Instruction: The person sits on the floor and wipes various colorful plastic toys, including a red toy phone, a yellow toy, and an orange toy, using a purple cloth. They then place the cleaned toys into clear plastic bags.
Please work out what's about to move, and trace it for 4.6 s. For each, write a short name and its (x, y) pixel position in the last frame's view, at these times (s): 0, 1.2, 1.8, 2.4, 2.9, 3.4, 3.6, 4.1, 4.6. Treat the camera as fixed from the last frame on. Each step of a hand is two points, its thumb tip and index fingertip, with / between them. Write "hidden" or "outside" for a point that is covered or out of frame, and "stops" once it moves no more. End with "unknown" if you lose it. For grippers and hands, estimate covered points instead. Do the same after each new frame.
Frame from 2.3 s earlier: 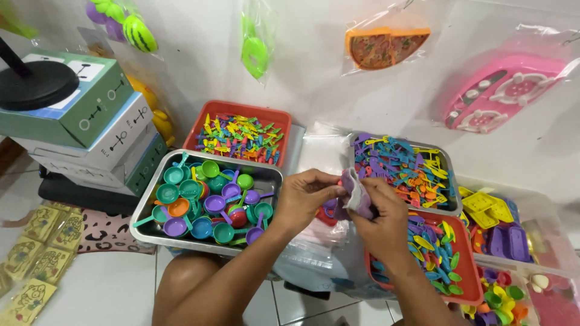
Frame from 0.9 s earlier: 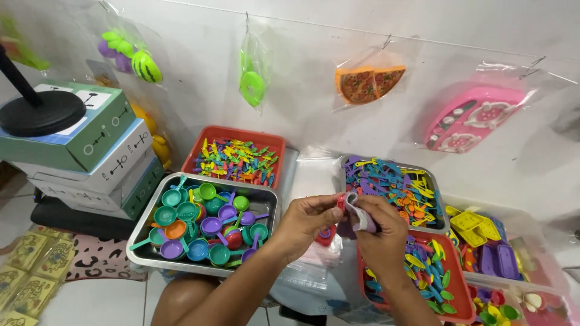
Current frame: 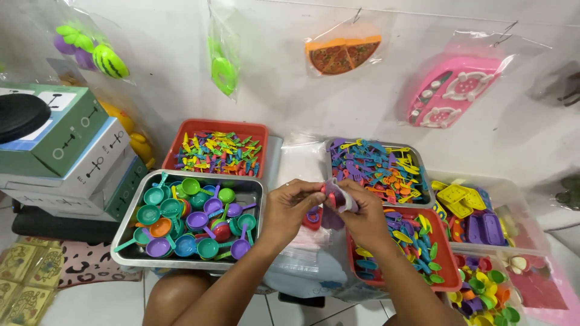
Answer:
purple and grey cloth: (341, 201) (327, 151) stops
red toy stove: (313, 219) (313, 219) (313, 219) (313, 219) (313, 219) (313, 219) (313, 219) (305, 205) (300, 204)
small red toy piece: (328, 194) (302, 200) hidden hidden hidden hidden hidden hidden hidden
small yellow toy piece: hidden (324, 209) hidden hidden (329, 205) (295, 187) stops
small yellow toy piece: hidden (330, 217) hidden hidden hidden (296, 203) (295, 203) (298, 194) (298, 194)
left hand: (327, 198)/(325, 185) (299, 208)/(299, 202) (290, 209)/(300, 202) (279, 205)/(281, 192) (277, 203)/(278, 190) (272, 198)/(275, 185) (273, 200)/(279, 193) (288, 223)/(290, 226) (297, 231)/(300, 231)
right hand: (325, 200)/(324, 199) (352, 140)/(380, 127) (328, 210)/(327, 210) (336, 214)/(334, 211) (334, 209)/(334, 203) (302, 194)/(301, 182) (304, 223)/(299, 205) (309, 218)/(308, 196) (311, 214)/(308, 192)

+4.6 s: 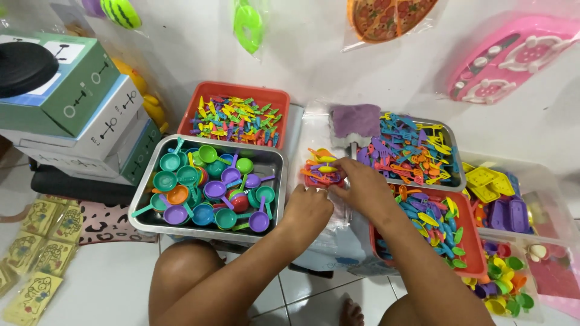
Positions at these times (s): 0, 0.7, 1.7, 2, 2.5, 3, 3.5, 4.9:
clear plastic bag: hidden hidden (342, 211) (339, 221) (347, 236) (326, 183) (328, 187) (272, 146)
left hand: (319, 207)/(322, 207) (317, 196)/(325, 197) (329, 197)/(326, 194) (323, 220)/(318, 220) (322, 244)/(329, 238) (313, 146)/(311, 116) (329, 171)/(331, 160) (272, 133)/(275, 126)
right hand: (335, 190)/(334, 167) (334, 192)/(335, 172) (334, 190)/(337, 173) (334, 195)/(338, 170) (337, 191)/(340, 163) (358, 178)/(353, 171) (347, 182)/(343, 165) (327, 197)/(332, 146)

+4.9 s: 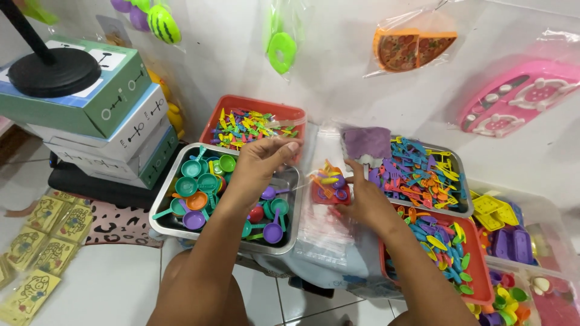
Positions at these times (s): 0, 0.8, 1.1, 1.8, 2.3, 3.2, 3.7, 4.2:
red toy stove: (331, 194) (386, 170) (400, 163) (383, 171) (356, 183) (369, 238) (371, 245) (368, 241)
clear plastic bag: (295, 158) (315, 156) (343, 175) (293, 142) hidden hidden hidden hidden
left hand: (296, 146)/(299, 140) (312, 141)/(316, 141) (343, 154)/(343, 148) (326, 148)/(316, 117) (358, 181)/(354, 164) (367, 236)/(357, 231) (369, 243)/(362, 239) (363, 241)/(362, 233)
right hand: (339, 211)/(347, 162) (388, 189)/(401, 157) (397, 182)/(417, 155) (380, 190)/(394, 158) (367, 205)/(370, 178) (379, 252)/(393, 239) (387, 256)/(399, 250) (393, 287)/(397, 250)

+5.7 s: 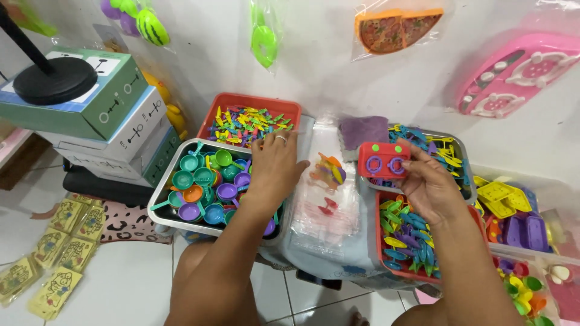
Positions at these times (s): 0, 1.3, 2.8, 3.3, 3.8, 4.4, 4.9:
red toy stove: (383, 161) (379, 197) (430, 149) (420, 149) (394, 157) (386, 157) (377, 163)
clear plastic bag: (276, 136) (354, 154) (364, 187) (363, 197) (353, 203) (348, 208) (343, 212)
left hand: (307, 165)/(295, 134) (335, 172)/(321, 122) (357, 179)/(362, 171) (366, 184)/(369, 174) (365, 187)/(365, 175) (360, 182)/(359, 172) (355, 175)/(354, 163)
right hand: (406, 166)/(402, 145) (378, 194)/(377, 177) (436, 160)/(440, 139) (417, 165)/(433, 142) (399, 165)/(405, 146) (389, 163)/(397, 138) (379, 164)/(395, 132)

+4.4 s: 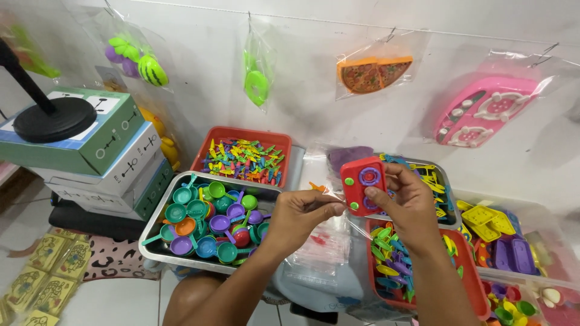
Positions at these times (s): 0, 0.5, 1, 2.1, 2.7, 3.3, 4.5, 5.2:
red toy stove: (364, 186) (357, 191) (355, 196) (351, 199) (347, 197) (356, 184) (354, 190) (351, 198)
clear plastic bag: (332, 235) (328, 239) (325, 241) (327, 242) (318, 244) (325, 226) (328, 233) (328, 241)
left hand: (341, 210)/(340, 201) (337, 204)/(336, 193) (336, 206)/(335, 192) (335, 204)/(332, 189) (336, 204)/(332, 189) (333, 197)/(334, 179) (329, 193)/(329, 182) (331, 202)/(331, 189)
right hand: (367, 191)/(373, 168) (359, 193)/(371, 163) (354, 197)/(362, 169) (352, 204)/(360, 173) (349, 203)/(356, 171) (359, 193)/(358, 161) (356, 196)/(359, 165) (355, 206)/(357, 173)

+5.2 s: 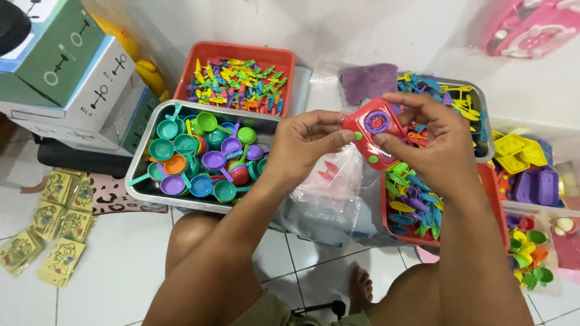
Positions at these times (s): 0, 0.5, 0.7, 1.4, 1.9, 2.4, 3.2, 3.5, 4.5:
red toy stove: (375, 132) (379, 130) (376, 130) (369, 132) (364, 133) (366, 140) (354, 151) (352, 156) (371, 118)
clear plastic bag: (343, 186) (340, 190) (339, 188) (351, 177) (351, 170) (355, 173) (349, 171) (348, 174) (366, 129)
left hand: (348, 139)/(349, 121) (341, 120)/(348, 115) (345, 123)/(349, 111) (353, 142)/(350, 110) (349, 143)/(346, 110) (355, 147)/(359, 114) (350, 132)/(354, 117) (352, 134)/(354, 116) (349, 140)/(344, 121)
right hand: (379, 143)/(386, 99) (382, 137)/(390, 93) (376, 142)/(384, 98) (379, 140)/(386, 107) (376, 149)/(371, 120) (380, 151)/(358, 130) (377, 145)/(376, 131) (378, 142)/(377, 131) (383, 147)/(395, 108)

